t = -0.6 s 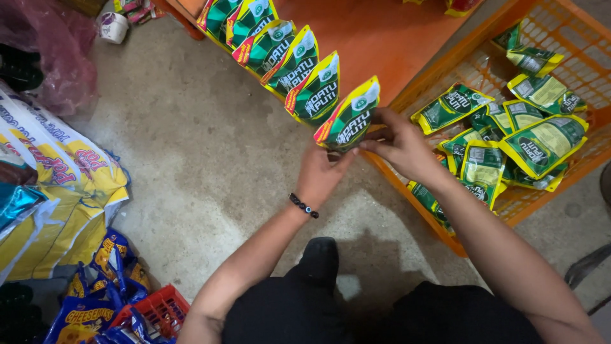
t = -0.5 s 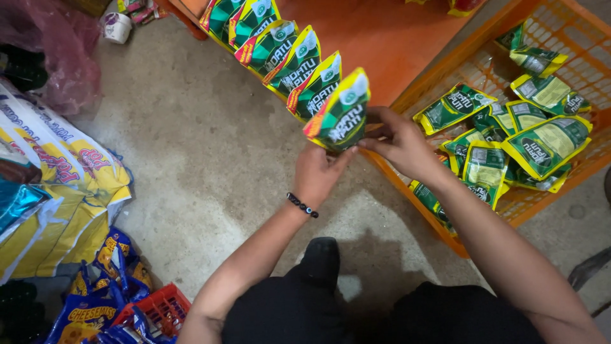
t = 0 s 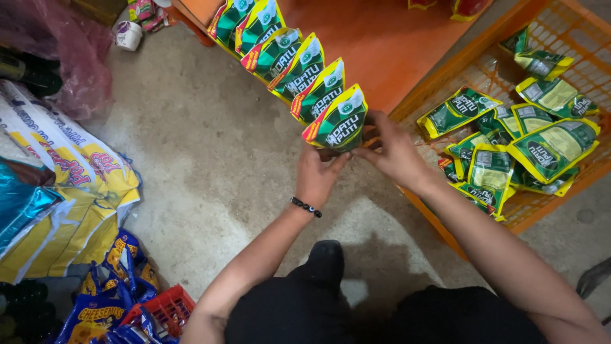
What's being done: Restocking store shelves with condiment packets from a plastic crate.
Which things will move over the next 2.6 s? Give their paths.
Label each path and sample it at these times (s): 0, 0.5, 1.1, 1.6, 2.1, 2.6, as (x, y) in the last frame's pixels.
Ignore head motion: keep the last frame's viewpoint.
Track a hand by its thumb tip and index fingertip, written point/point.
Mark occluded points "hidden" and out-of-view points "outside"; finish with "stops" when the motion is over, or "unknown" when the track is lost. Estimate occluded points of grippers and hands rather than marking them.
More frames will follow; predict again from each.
left hand: (348, 154)/(336, 139) (349, 149)/(330, 132) (348, 148)/(327, 130) (349, 149)/(322, 130) (373, 208)/(357, 200) (433, 187)/(434, 169)
right hand: (356, 150)/(362, 117) (355, 145)/(363, 110) (354, 145)/(363, 107) (357, 147)/(368, 106) (413, 131)/(438, 90) (431, 185)/(440, 176)

